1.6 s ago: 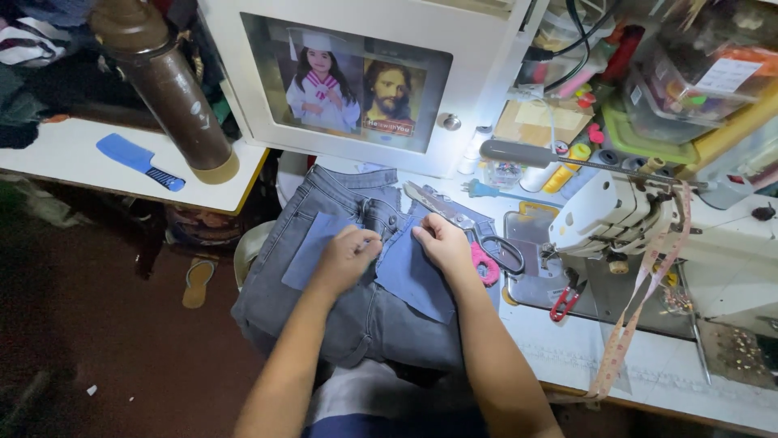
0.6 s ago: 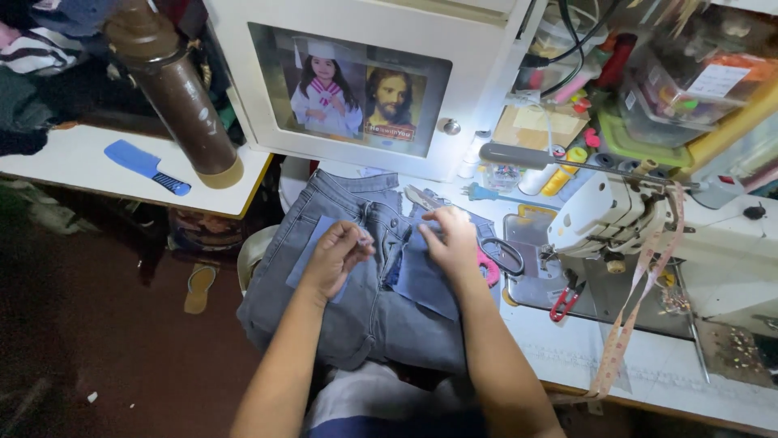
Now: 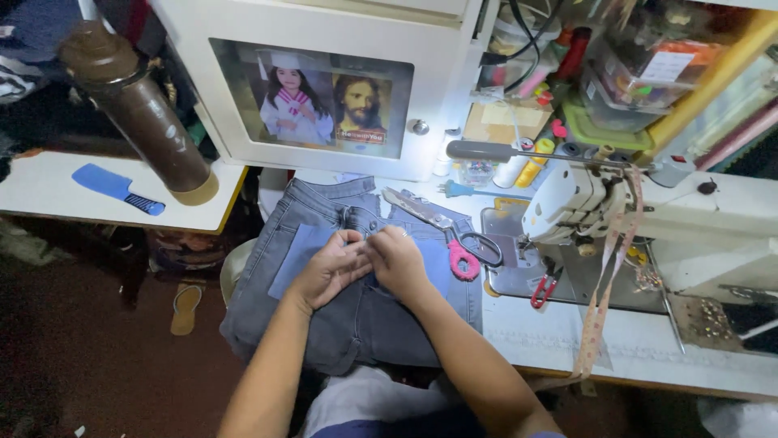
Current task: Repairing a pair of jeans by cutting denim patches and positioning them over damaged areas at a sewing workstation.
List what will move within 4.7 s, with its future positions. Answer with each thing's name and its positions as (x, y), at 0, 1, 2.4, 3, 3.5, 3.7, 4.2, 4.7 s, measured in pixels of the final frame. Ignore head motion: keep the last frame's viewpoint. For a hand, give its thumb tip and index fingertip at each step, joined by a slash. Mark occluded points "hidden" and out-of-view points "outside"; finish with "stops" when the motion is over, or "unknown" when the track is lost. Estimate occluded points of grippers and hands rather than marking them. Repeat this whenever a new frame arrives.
blue denim patch with dark blue reverse: (430, 265) (430, 265) (430, 265) (413, 262) (445, 235) (410, 292) (419, 300) (422, 310)
blue denim patch: (298, 258) (298, 258) (298, 258) (298, 258) (318, 260) (318, 263) (344, 260) (379, 272)
translucent plastic bag: hidden outside hidden hidden (747, 427) stops
left hand: (359, 253)/(357, 238) (344, 231)/(356, 240) (315, 233)/(309, 227) (311, 261)/(286, 244) (310, 262)/(294, 265) (307, 257)/(287, 245) (334, 245)/(333, 241) (367, 274)/(374, 255)
right hand: (368, 246)/(370, 247) outside unknown

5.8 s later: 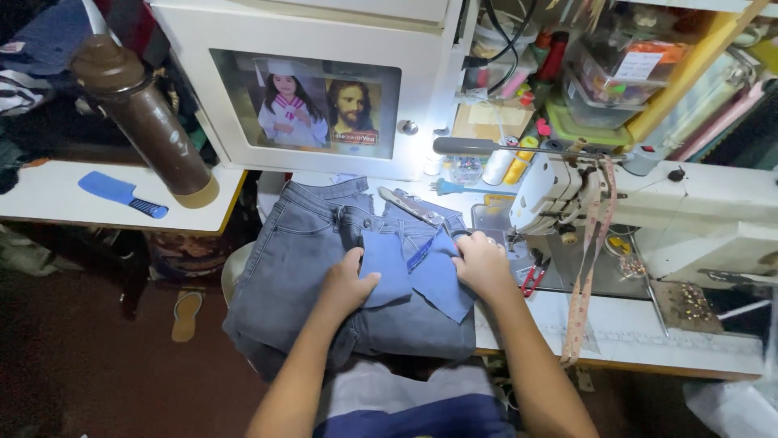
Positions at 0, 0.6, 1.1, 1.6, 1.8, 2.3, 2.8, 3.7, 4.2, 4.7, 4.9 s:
blue denim patch with dark blue reverse: (440, 274) (446, 267) (424, 238) (417, 242) (417, 237) (411, 229) (409, 233) (408, 229) (424, 195) (421, 190) (416, 191)
blue denim patch: (385, 268) (384, 283) (401, 296) stops
left hand: (380, 277)/(364, 253) (391, 271)/(375, 246) (381, 275)/(399, 234) (415, 243)/(398, 205) (394, 232)/(407, 221) (404, 214)/(407, 203) (409, 226)/(402, 208) (400, 227)/(398, 209) (353, 178)/(351, 171) (365, 197)/(363, 190) (351, 181)/(349, 179)
right hand: (454, 259)/(462, 255) (470, 257)/(471, 250) (425, 217)/(420, 206) (404, 218)/(414, 219) (426, 230)/(434, 214) (442, 249)/(431, 246) (441, 258)/(430, 260) (433, 244)/(434, 221) (440, 187)/(439, 172) (434, 176)/(433, 170) (427, 176)/(426, 174)

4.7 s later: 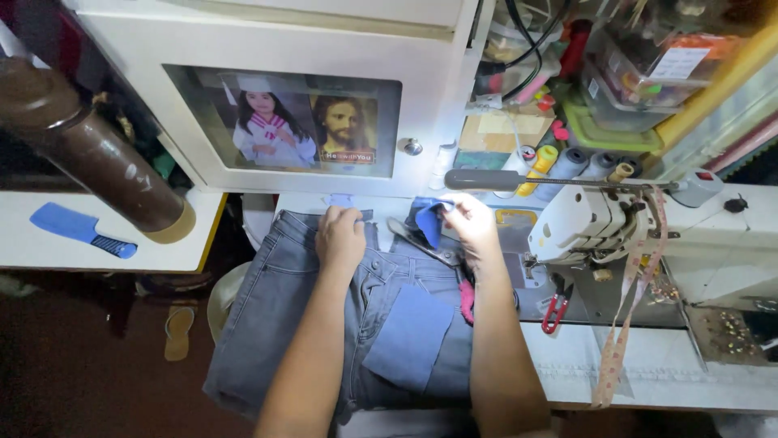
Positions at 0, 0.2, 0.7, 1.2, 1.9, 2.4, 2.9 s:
blue denim patch with dark blue reverse: (427, 223) (420, 225) (409, 222) (404, 223) (369, 233) stops
left hand: (361, 224)/(359, 216) (345, 207)/(342, 203) (350, 200)/(348, 216) (340, 218)/(351, 207) (351, 219)/(354, 204) (359, 220)/(355, 209) (365, 223)/(353, 205)
right hand: (440, 205)/(439, 196) (433, 206)/(431, 203) (414, 203)/(413, 199) (409, 204)/(401, 201) (369, 217)/(364, 209) (364, 219)/(361, 210) (357, 216)/(357, 206)

